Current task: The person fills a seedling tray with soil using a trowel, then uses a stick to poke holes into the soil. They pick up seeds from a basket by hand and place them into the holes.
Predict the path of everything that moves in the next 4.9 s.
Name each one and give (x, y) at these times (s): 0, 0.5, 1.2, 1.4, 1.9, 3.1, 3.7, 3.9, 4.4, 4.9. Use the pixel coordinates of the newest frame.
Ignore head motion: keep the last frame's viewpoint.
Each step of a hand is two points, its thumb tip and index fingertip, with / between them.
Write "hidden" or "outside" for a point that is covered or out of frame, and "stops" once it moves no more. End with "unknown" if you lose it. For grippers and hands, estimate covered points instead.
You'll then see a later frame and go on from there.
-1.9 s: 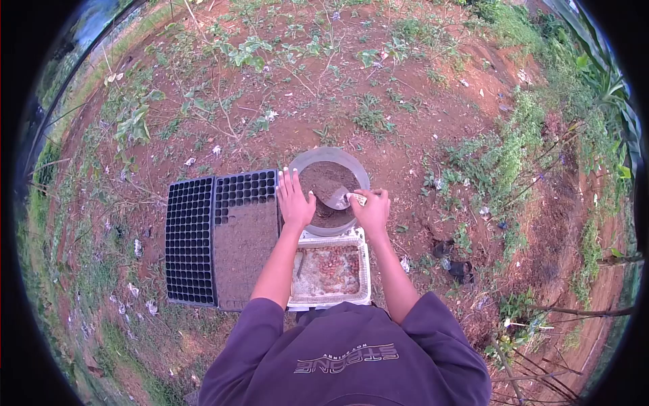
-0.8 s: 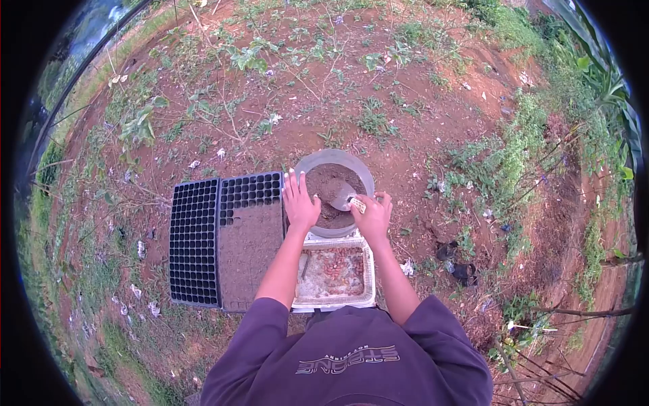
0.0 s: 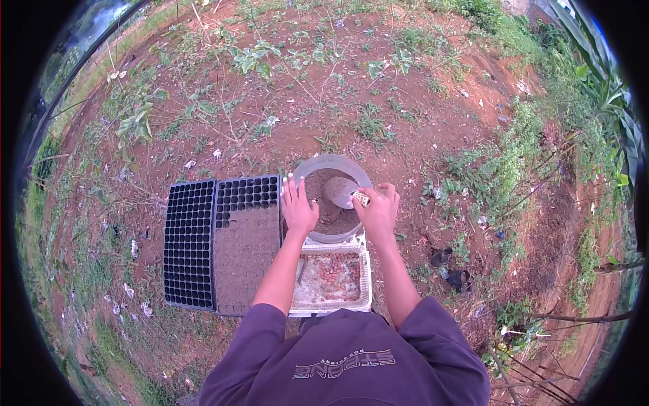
metal trowel with patterned handle: (350, 195) (346, 191) (352, 202) (350, 203) (348, 204) (269, 240) (242, 229) (240, 230) (237, 228) (246, 232)
right hand: (356, 199)/(363, 190) (349, 194)/(357, 188) (358, 210)/(367, 203) (360, 211)/(368, 206) (358, 212)/(366, 204) (270, 251)/(276, 242) (237, 240)/(241, 233) (233, 240)/(236, 234) (226, 241)/(228, 235) (240, 243)/(246, 237)

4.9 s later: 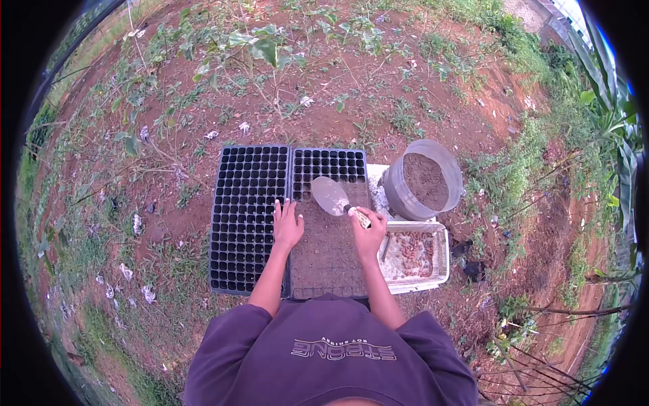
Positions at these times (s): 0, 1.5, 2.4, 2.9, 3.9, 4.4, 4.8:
metal trowel with patterned handle: (342, 205) (435, 195) stops
left hand: (300, 217)/(293, 203) (410, 217)/(401, 197) (384, 259)/(384, 235) (390, 251)/(392, 227) (387, 241)/(387, 220) (384, 242)/(389, 221) (375, 234)/(378, 220)
right hand: (351, 215)/(358, 208) (441, 200)/(451, 189) (424, 258)/(423, 252) (423, 251)/(424, 241) (405, 243)/(402, 233) stops

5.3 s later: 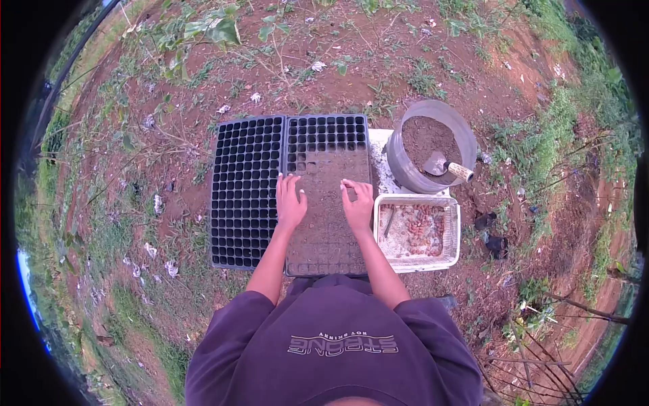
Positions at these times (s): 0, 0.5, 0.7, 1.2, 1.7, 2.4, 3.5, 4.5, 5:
small reddish seed: (343, 184) (315, 165) (313, 164) (310, 163) hidden hidden (312, 163) stops
left hand: (299, 192)/(297, 177) (298, 177)/(294, 158) (297, 176)/(294, 158) unknown
right hand: (343, 187)/(346, 181) (316, 167)/(318, 164) (315, 165)/(317, 163) (319, 171)/(317, 163) (319, 174)/(313, 164) (320, 174)/(314, 164) (383, 208)/(382, 200) (391, 227)/(395, 225) (394, 215)/(398, 209)

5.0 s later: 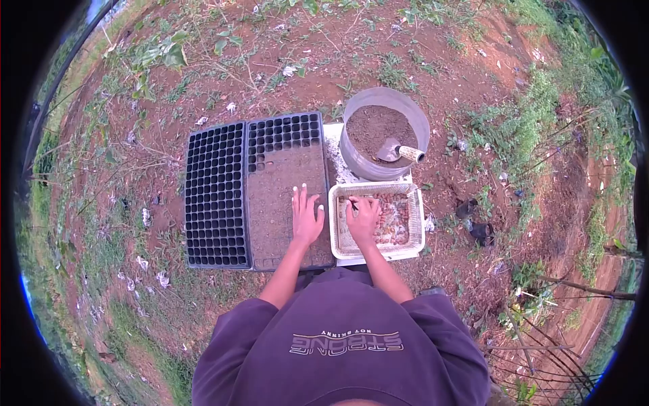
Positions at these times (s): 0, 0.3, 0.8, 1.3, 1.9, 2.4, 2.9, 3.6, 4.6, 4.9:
short thin stick: (353, 204) (315, 180) (279, 175) (271, 164) (277, 162) (276, 162) (273, 165) (276, 151) (271, 150) (269, 152)
left hand: (320, 209)/(317, 197) (287, 203)/(286, 198) (259, 179)/(250, 161) (258, 176)/(256, 161) (257, 176)/(256, 161) (256, 176)/(256, 160) (256, 176)/(256, 161) (260, 168)/(258, 152) stops
right hand: (350, 204)/(353, 198) (322, 189)/(322, 183) (288, 176)/(284, 172) (283, 165)/(277, 162) (288, 162)/(283, 159) (287, 162)/(281, 160) (283, 164)/(281, 161) (280, 155)/(280, 151) (271, 152)/(271, 149) (271, 156)/(271, 153)

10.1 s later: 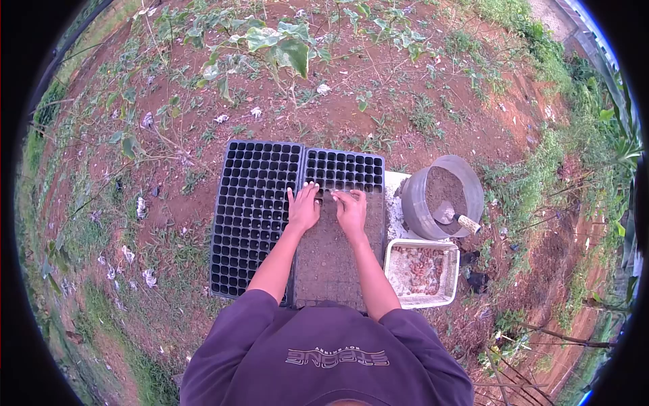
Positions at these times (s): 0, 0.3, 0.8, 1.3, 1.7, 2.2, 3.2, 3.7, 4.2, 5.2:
short thin stick: (331, 191) (332, 193) (332, 192) (330, 193) (368, 217) (408, 265) (406, 281) hidden hidden hidden
left hand: (316, 203)/(316, 186) (315, 203)/(315, 187) (315, 204)/(315, 187) (316, 206)/(315, 187) (321, 232)/(321, 217) (381, 268)/(382, 250) (398, 280)/(398, 260) (412, 268)/(415, 249) (409, 259)/(413, 237) (411, 258)/(412, 236)
right hand: (336, 198)/(334, 194) (336, 199)/(333, 196) (337, 200)/(334, 197) (335, 200)/(333, 196) (370, 226)/(371, 220) (410, 272)/(412, 265) (440, 282)/(446, 270) (443, 266)/(443, 256) (438, 260)/(434, 253) (426, 260)/(421, 254)

